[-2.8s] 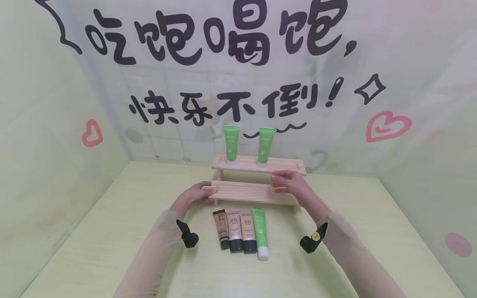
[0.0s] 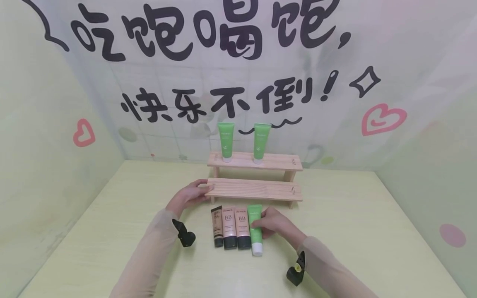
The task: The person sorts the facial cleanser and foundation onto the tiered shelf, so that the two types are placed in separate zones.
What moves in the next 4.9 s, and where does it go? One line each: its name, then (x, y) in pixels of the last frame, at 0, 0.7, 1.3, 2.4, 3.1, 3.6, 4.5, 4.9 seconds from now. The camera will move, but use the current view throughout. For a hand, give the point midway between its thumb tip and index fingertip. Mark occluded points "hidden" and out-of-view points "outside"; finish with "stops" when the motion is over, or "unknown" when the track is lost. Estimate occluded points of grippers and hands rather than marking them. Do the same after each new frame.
green facial cleanser tube: (256, 228) (258, 228) (262, 230) (269, 218) (275, 202) (279, 194) (281, 176) (283, 170)
right hand: (255, 228) (257, 226) (262, 226) (270, 214) (275, 198) (281, 188) (283, 171) (285, 165)

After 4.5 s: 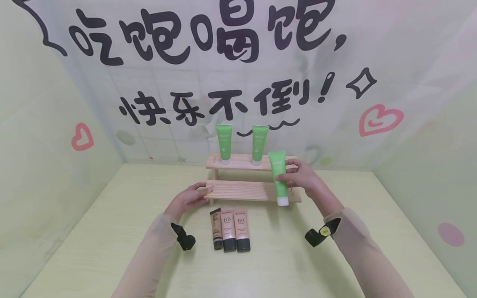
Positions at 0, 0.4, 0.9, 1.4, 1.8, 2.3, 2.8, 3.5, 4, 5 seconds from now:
green facial cleanser tube: (279, 177) (281, 172) (284, 164) (286, 156) (288, 149) (287, 144) stops
right hand: (281, 172) (283, 166) (287, 158) (289, 150) (291, 144) (291, 139) (293, 138) (293, 141) (295, 142) (298, 164)

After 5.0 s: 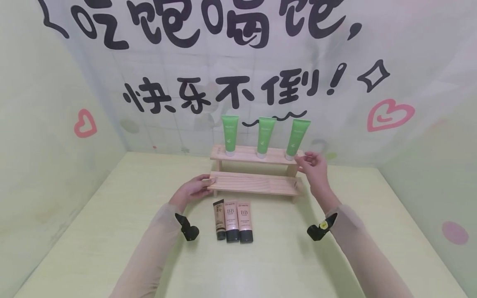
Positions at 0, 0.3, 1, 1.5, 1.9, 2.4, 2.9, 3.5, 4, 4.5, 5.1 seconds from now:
right hand: (302, 156) (294, 164) (260, 197) (252, 209) (248, 212) (241, 216) (241, 215) (243, 215) (246, 214) (246, 214) (246, 207)

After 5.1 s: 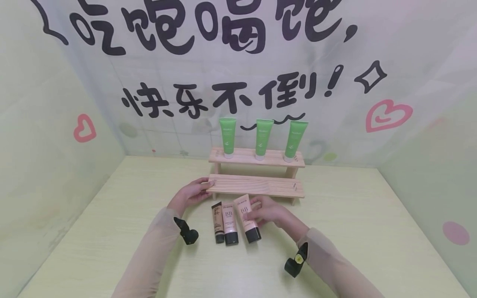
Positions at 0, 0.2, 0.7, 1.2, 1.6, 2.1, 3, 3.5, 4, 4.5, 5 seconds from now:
pink BB cream tube with black cap: (247, 219) (247, 217) (246, 209) (241, 200) (236, 192) (234, 183) (232, 172) stops
right hand: (247, 212) (246, 210) (245, 203) (240, 196) (236, 187) (235, 179) (235, 167) (233, 168) (232, 170) (234, 173) (242, 176)

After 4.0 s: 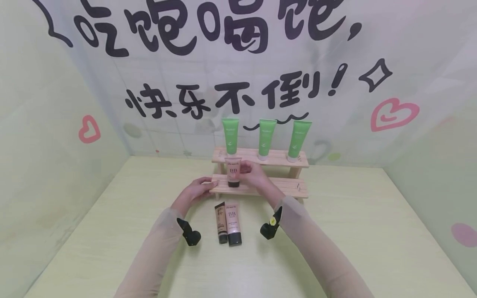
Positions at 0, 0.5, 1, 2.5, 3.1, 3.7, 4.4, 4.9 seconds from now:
right hand: (234, 171) (237, 173) (245, 176) (241, 206) (235, 215) (230, 222) (235, 220) (240, 220)

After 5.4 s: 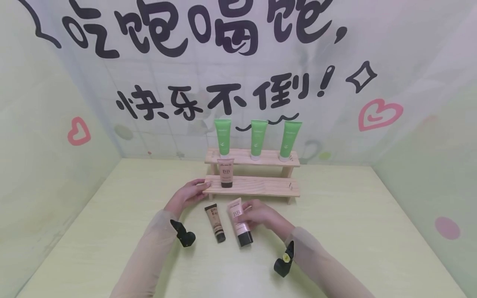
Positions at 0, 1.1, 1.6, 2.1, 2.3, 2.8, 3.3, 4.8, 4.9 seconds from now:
pink BB cream tube with black cap: (240, 222) (250, 212) (254, 205) (255, 196) (257, 187) (257, 183) (258, 178) (258, 173) (258, 173)
right hand: (238, 217) (247, 206) (253, 200) (256, 190) (257, 182) (257, 178) (261, 173) stops

